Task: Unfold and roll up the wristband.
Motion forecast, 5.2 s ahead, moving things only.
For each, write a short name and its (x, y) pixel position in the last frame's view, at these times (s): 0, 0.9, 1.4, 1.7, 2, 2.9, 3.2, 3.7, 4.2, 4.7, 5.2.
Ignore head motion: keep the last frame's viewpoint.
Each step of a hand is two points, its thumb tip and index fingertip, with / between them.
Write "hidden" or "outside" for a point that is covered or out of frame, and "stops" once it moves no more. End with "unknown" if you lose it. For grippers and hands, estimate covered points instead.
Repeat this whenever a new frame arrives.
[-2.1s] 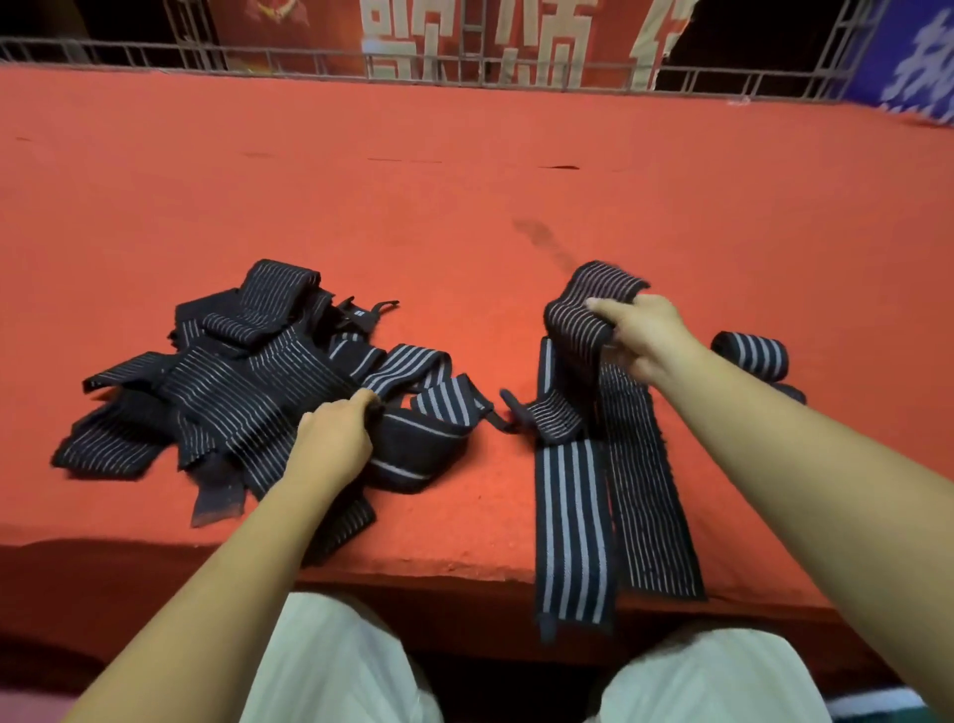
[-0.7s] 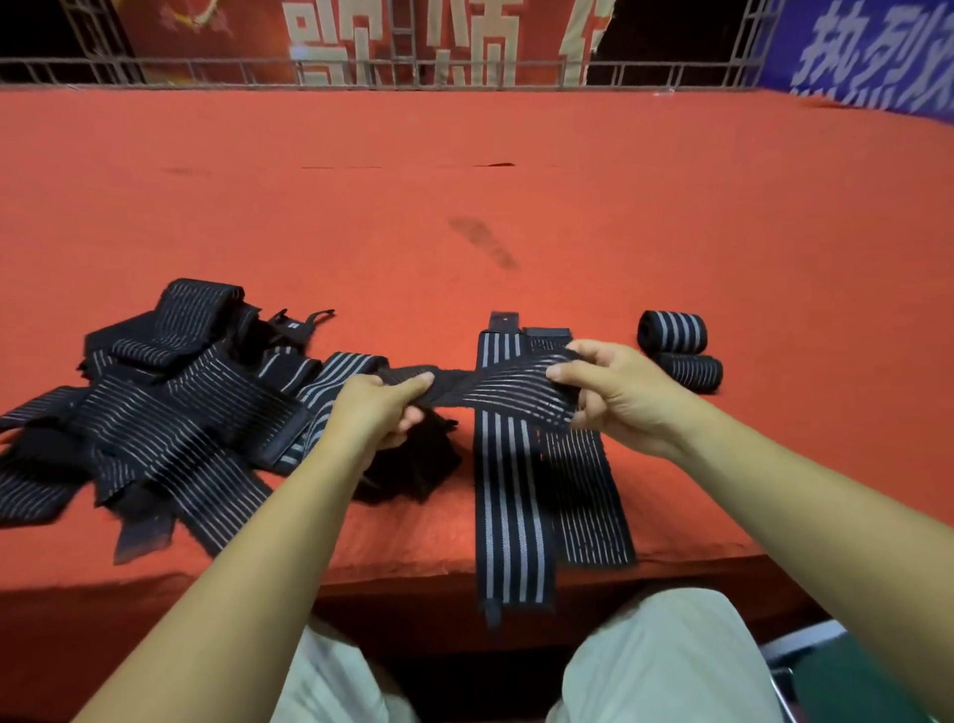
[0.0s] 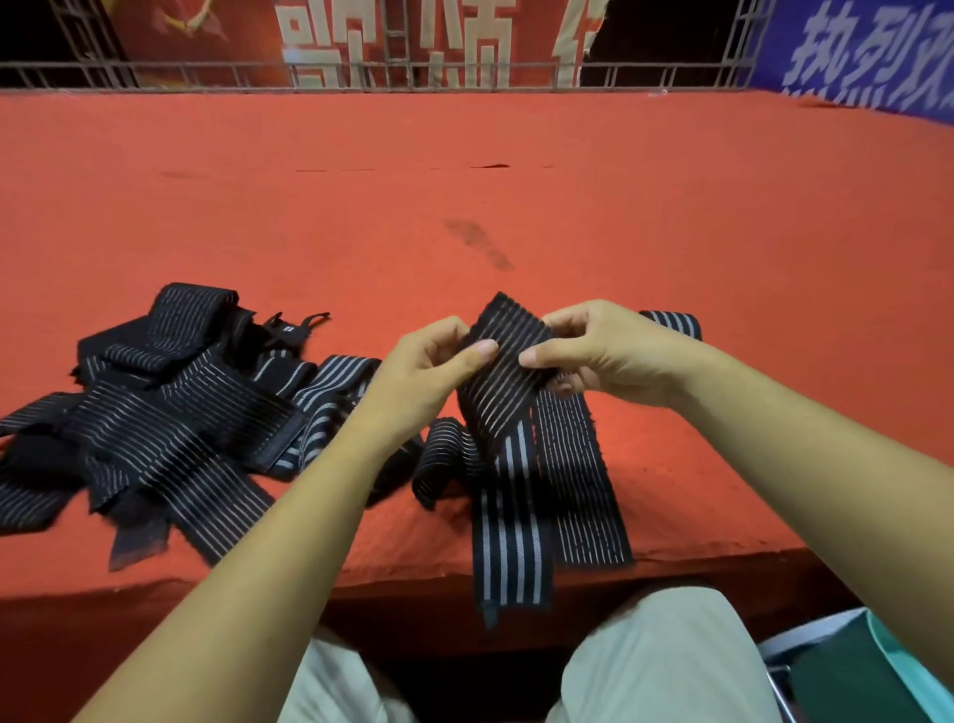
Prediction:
black thin-striped wristband: (489, 395) (576, 343) (576, 367) (569, 381) (562, 391) (562, 428) (566, 402) (580, 443) (593, 454) (594, 447) (586, 453)
black thin-striped wristband: (578, 470) (578, 470) hidden hidden hidden hidden hidden (601, 511) (604, 521) (609, 517) (611, 515)
left hand: (495, 344)/(477, 369) (523, 450)/(523, 446) (577, 517)/(548, 517) (575, 531)/(541, 495) (568, 532)/(557, 422) (567, 531)/(550, 437) (569, 528)/(552, 434) (526, 391)/(559, 409) (541, 420)/(552, 441) (550, 417)/(575, 418) (565, 409)/(576, 411)
right hand: (520, 363)/(513, 361) (635, 258)/(633, 254) (600, 248)/(597, 238) (590, 268)/(585, 259) (575, 282)/(572, 280) (549, 319)/(563, 315) (575, 277)/(588, 273) (599, 410)/(615, 405) (626, 423)/(621, 419) (621, 411)/(618, 424) (604, 415)/(595, 410)

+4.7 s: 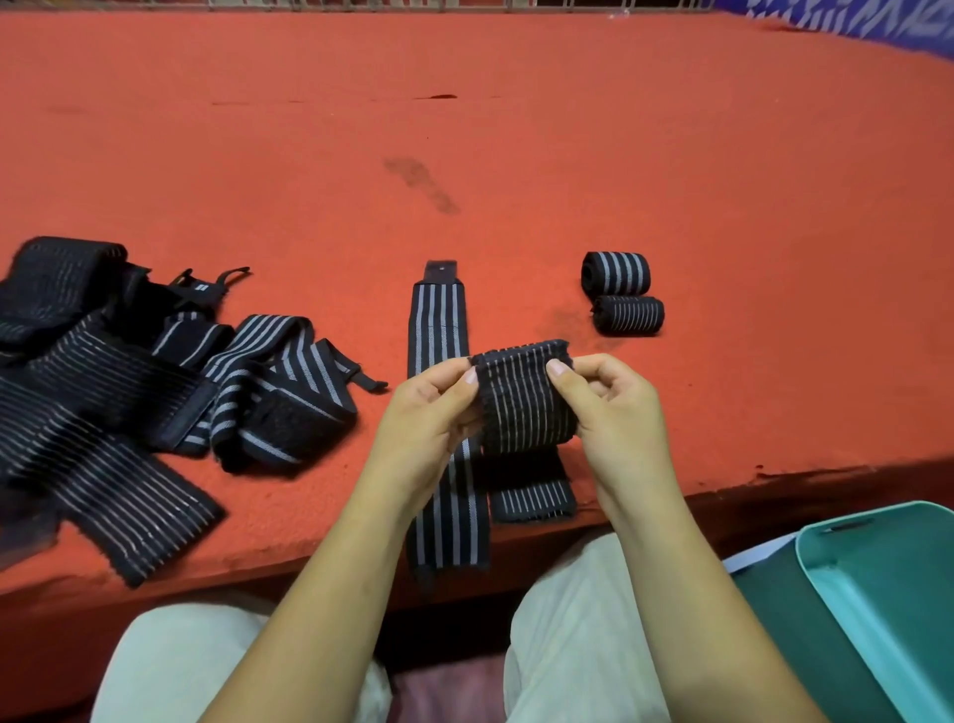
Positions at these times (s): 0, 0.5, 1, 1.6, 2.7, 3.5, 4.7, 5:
black thin-striped wristband: (525, 402) (513, 409) (519, 396) (521, 395) (517, 371) (517, 377) (533, 360) (519, 354)
black thin-striped wristband: (531, 480) (529, 481) (528, 473) (528, 471) (525, 457) (522, 428) (532, 382) (519, 373)
left hand: (476, 373)/(506, 372) (490, 363)/(504, 364) (494, 372)/(500, 364) (500, 350)/(514, 356) (508, 357)/(508, 323) (504, 347)/(507, 342) (513, 353)/(516, 312) (503, 357)/(504, 317)
right hand: (553, 362)/(550, 376) (533, 367)/(523, 362) (533, 371)/(529, 359) (531, 367)/(527, 352) (533, 368)/(539, 335) (541, 350)/(530, 323) (546, 350)/(541, 320) (552, 346)/(545, 301)

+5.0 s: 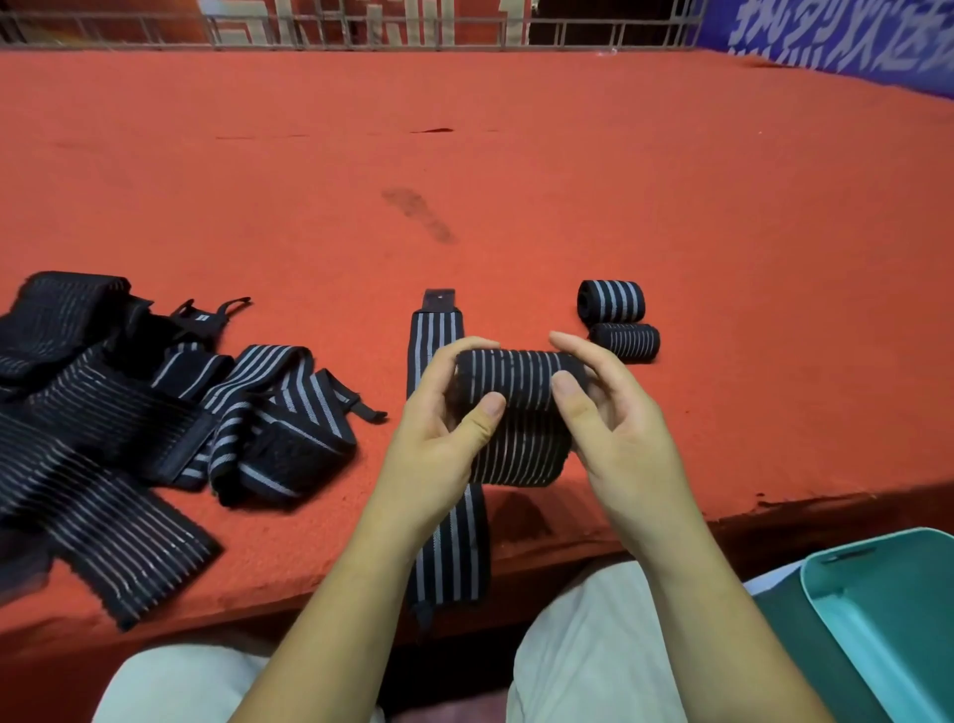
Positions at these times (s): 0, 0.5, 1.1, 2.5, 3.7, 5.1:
black thin-striped wristband: (520, 400) (511, 408) (541, 403) (640, 370) (630, 372) (630, 372)
black thin-striped wristband: (520, 414) (511, 417) (541, 403) (640, 370) (630, 372) (630, 372)
black wristband with wide grey stripes: (286, 440) (286, 440) (286, 440) (286, 440) (311, 435) (445, 442)
left hand: (502, 393)/(503, 352) (499, 393)/(505, 375) (521, 406)/(525, 377) (610, 371)/(594, 344) (248, 456)/(241, 434) (371, 424)/(374, 399)
right hand: (551, 383)/(544, 337) (527, 415)/(538, 367) (556, 417)/(570, 364) (668, 365)/(668, 340) (354, 399)/(379, 404) (414, 399)/(430, 387)

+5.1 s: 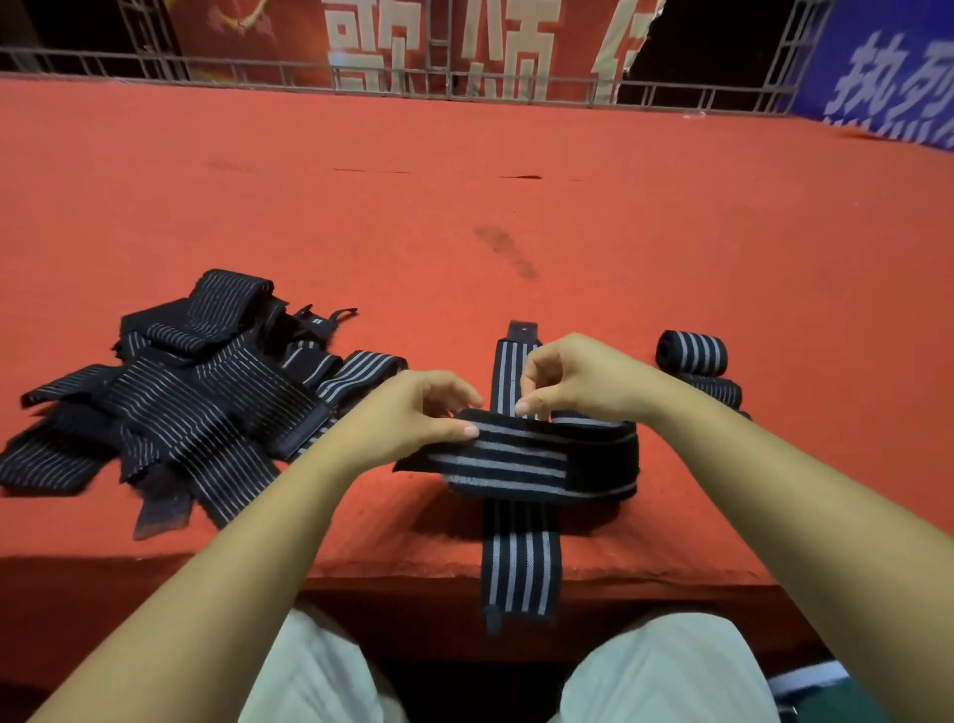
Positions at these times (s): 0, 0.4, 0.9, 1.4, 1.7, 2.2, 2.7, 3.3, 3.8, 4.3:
black wristband with wide grey stripes: (537, 456) (535, 441) (551, 431) (570, 408) (583, 390) (556, 406) (542, 431) (531, 434) (526, 444) (528, 437)
left hand: (476, 429)/(481, 407) (475, 412)/(477, 393) (501, 362)/(497, 354) (579, 436)/(588, 432) (564, 487)/(581, 466) (518, 497)/(518, 519) (506, 536)/(482, 544) (512, 382)/(498, 392) (505, 375)/(495, 364) (510, 377)/(496, 366)
right hand: (516, 413)/(531, 404) (511, 418)/(529, 419) (511, 400)/(559, 389) (599, 272)/(602, 278) (658, 263)/(658, 260) (609, 292)/(602, 291) (571, 312)/(564, 315) (544, 293)/(545, 302) (539, 316)/(545, 327) (530, 315)/(530, 324)

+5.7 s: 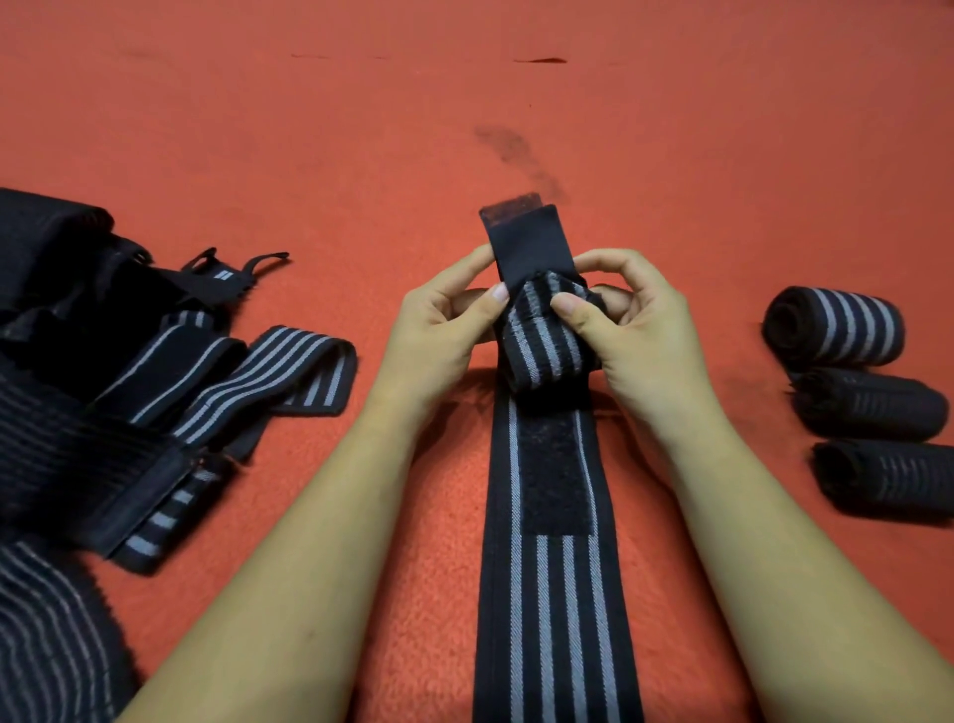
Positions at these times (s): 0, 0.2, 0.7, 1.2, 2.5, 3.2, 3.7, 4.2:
black wristband with wide grey stripes: (552, 455) (553, 454) (550, 458) (545, 470) (544, 458) (549, 454) (540, 434) (536, 398)
black wristband with wide grey stripes: (549, 455) (551, 454) (543, 460) (539, 479) (552, 467) (559, 458) (548, 439) (544, 402)
left hand: (505, 293)/(510, 245) (502, 297)/(510, 259) (503, 285)/(514, 275) (466, 243)/(472, 265) (533, 302)/(521, 269) (536, 294)/(555, 307) (533, 288)/(540, 292) (522, 318)/(514, 280)
right hand: (555, 301)/(564, 270) (550, 303)/(561, 278) (547, 306)/(554, 283) (510, 309)/(530, 349) (551, 301)/(559, 284) (560, 327)/(545, 288) (546, 328)/(557, 268) (548, 303)/(555, 258)

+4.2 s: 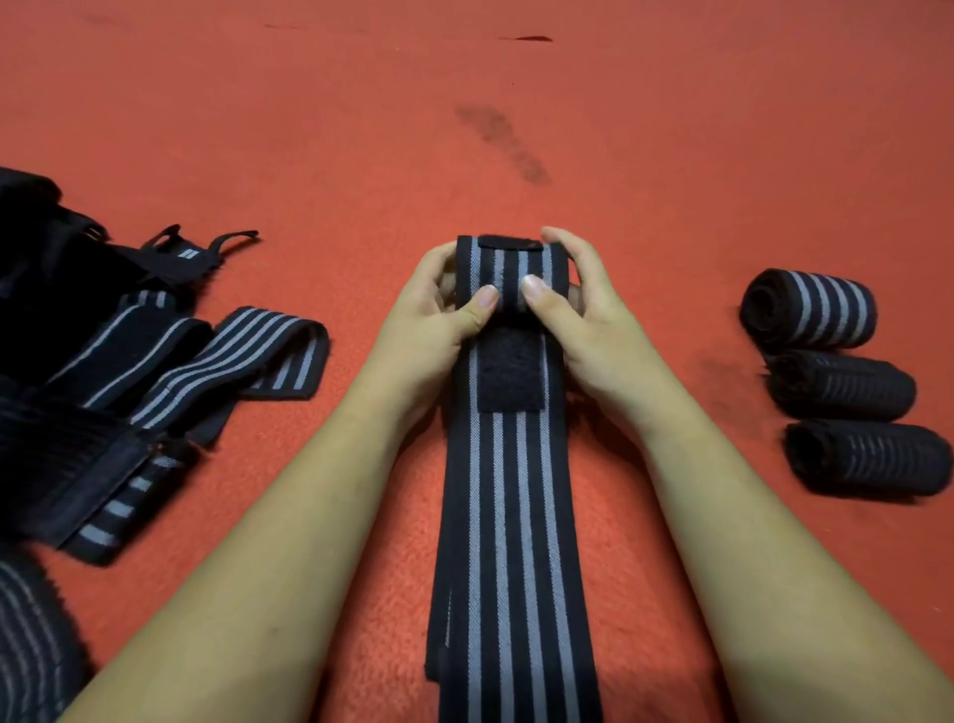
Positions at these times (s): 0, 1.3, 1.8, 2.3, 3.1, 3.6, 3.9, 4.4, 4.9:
black wristband with wide grey stripes: (513, 380) (528, 325) (521, 301) (527, 292) (546, 289) (703, 272) (686, 287) (683, 298) (683, 298)
black wristband with wide grey stripes: (513, 380) (528, 325) (521, 301) (527, 292) (546, 289) (703, 272) (686, 287) (683, 298) (683, 298)
left hand: (499, 298)/(491, 259) (511, 261)/(513, 244) (503, 307)/(481, 246) (494, 260)/(510, 249) (512, 326)/(497, 249) (672, 302)/(656, 233) (670, 311)/(651, 260) (284, 239)/(284, 201) (179, 398)/(196, 397)
right hand: (525, 282)/(532, 237) (540, 320)/(564, 246) (534, 278)/(539, 236) (535, 327)/(549, 246) (537, 335)/(570, 273) (698, 301)/(752, 269) (698, 304)/(721, 292) (483, 331)/(514, 287) (266, 399)/(271, 338)

